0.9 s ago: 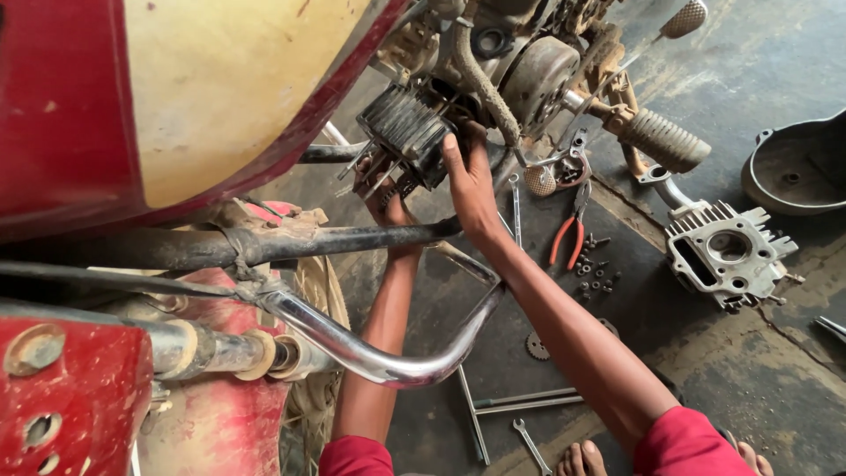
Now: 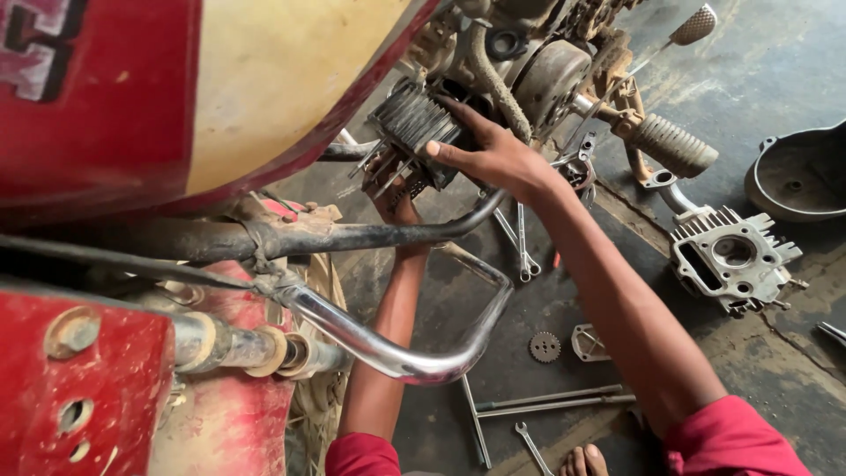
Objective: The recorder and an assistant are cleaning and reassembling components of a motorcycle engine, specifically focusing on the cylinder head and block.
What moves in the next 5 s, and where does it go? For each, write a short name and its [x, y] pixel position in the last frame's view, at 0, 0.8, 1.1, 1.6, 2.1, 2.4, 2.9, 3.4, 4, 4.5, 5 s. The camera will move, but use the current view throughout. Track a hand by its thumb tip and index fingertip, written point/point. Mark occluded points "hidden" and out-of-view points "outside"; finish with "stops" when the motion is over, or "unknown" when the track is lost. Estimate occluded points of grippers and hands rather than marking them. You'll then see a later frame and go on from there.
left hand: [399, 181]/[381, 159] [395, 183]/[373, 162] [394, 181]/[374, 163] [397, 179]/[381, 161] [397, 181]/[382, 156] [415, 189]/[407, 165] [410, 181]/[402, 157] [430, 203]/[399, 185] [396, 199]/[384, 166] [350, 152]/[384, 144] [348, 161]/[373, 153]
right hand: [432, 152]/[447, 98] [438, 121]/[441, 96] [442, 112]/[441, 100] [449, 105]/[452, 101] [461, 152]/[464, 120] [446, 174]/[480, 122] [449, 180]/[482, 130] [465, 177]/[481, 132] [463, 177]/[479, 142] [462, 180]/[480, 147] [468, 178]/[474, 152]

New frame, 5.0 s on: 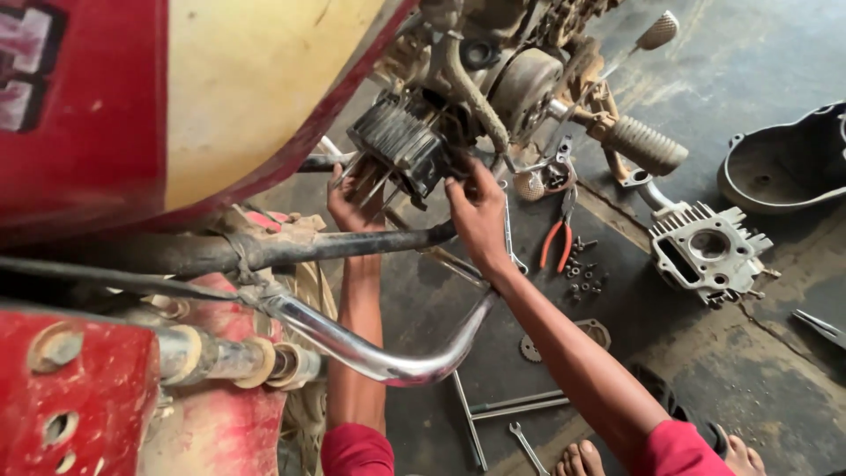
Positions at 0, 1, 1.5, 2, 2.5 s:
left hand: [334, 170]/[358, 162] [333, 166]/[359, 161] [319, 181]/[368, 155] [317, 181]/[376, 145] [316, 190]/[373, 156]

